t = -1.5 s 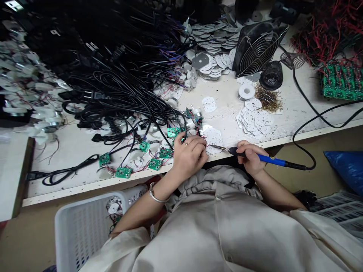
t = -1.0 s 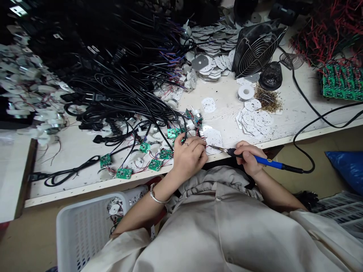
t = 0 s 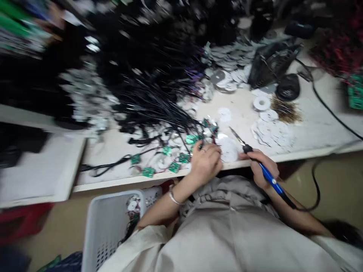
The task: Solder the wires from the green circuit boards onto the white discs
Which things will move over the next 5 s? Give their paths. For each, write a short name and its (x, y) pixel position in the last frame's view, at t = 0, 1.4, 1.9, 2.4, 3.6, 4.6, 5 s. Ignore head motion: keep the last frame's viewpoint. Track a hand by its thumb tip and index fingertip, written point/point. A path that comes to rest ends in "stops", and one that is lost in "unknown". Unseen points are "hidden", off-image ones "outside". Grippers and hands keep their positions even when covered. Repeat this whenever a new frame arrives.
blue soldering iron: (263, 169) hidden hidden (243, 171) (244, 165) (269, 173) (269, 173)
left hand: (221, 158)/(223, 160) (234, 165)/(235, 162) (234, 166)/(236, 166) (228, 160)/(227, 160) (224, 150)/(223, 152) stops

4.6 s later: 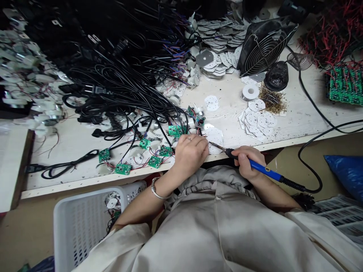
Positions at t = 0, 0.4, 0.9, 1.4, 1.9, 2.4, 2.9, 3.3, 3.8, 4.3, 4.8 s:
blue soldering iron: (253, 164) (253, 164) (254, 165) (255, 167) (223, 154) (226, 159) (226, 158) (226, 158) (229, 161) (229, 154) (234, 155)
left hand: (206, 143)/(208, 145) (206, 143)/(208, 145) (206, 143)/(207, 145) (206, 143)/(207, 145) (206, 142)/(206, 145) (207, 144)/(205, 147) (65, 135)/(70, 133) (58, 156)/(62, 156) outside/(16, 142) (81, 126)/(76, 123) (200, 141)/(203, 142)
right hand: (239, 154)/(232, 154) (239, 154)/(231, 155) (239, 154)/(231, 155) (239, 155)/(232, 155) (216, 148)/(213, 141) (215, 151)/(214, 141) (214, 150)/(217, 140) (215, 152)/(219, 140) (216, 152)/(220, 140) (219, 149)/(218, 139) (224, 149)/(222, 141)

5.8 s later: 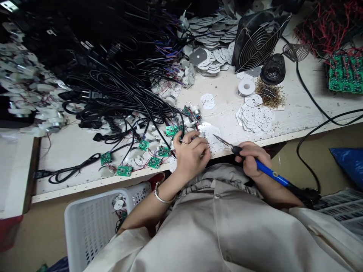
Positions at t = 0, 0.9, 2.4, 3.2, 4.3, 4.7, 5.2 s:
blue soldering iron: (259, 164) (258, 167) (261, 159) (257, 159) (263, 163) (283, 146) (353, 72)
right hand: (244, 156)/(239, 154) (245, 160)/(237, 160) (250, 150)/(240, 152) (245, 150)/(235, 153) (252, 153)/(242, 153) (277, 131)/(265, 127) (350, 52)/(333, 57)

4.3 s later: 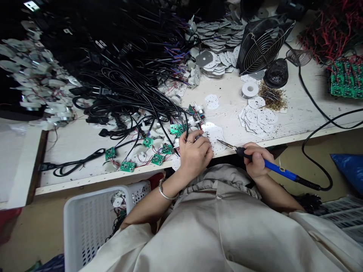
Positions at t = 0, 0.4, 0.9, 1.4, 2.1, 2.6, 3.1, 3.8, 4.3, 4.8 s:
blue soldering iron: (265, 162) (285, 147) (354, 77) (307, 76) stops
bundle of black power cords with green circuit boards: (138, 95) (138, 95) (138, 95) (138, 95) (140, 94) (128, 65) (136, 67) (100, 97) (94, 154) (89, 163)
left hand: (210, 145)/(211, 149) (209, 144)/(209, 148) (209, 145)/(210, 148) (204, 151)/(205, 144) (147, 92)/(132, 86) (162, 80)/(124, 65) (158, 79)/(134, 62) (100, 126)/(104, 117) (126, 148)/(124, 126) (108, 157)/(101, 144)
right hand: (255, 153)/(245, 153) (280, 131)/(268, 128) (352, 58)/(335, 63) (269, 76)/(268, 82) (121, 77)/(142, 90) unknown

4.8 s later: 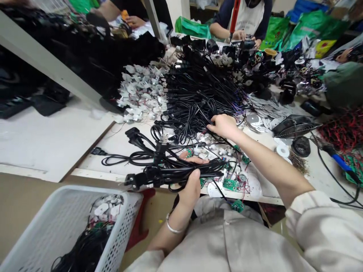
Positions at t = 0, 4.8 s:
bundle of black power cords with green circuit boards: (173, 168) (158, 179)
left hand: (198, 170)/(190, 156) (176, 183)/(181, 173)
right hand: (208, 122)/(211, 123) (180, 157)/(180, 165)

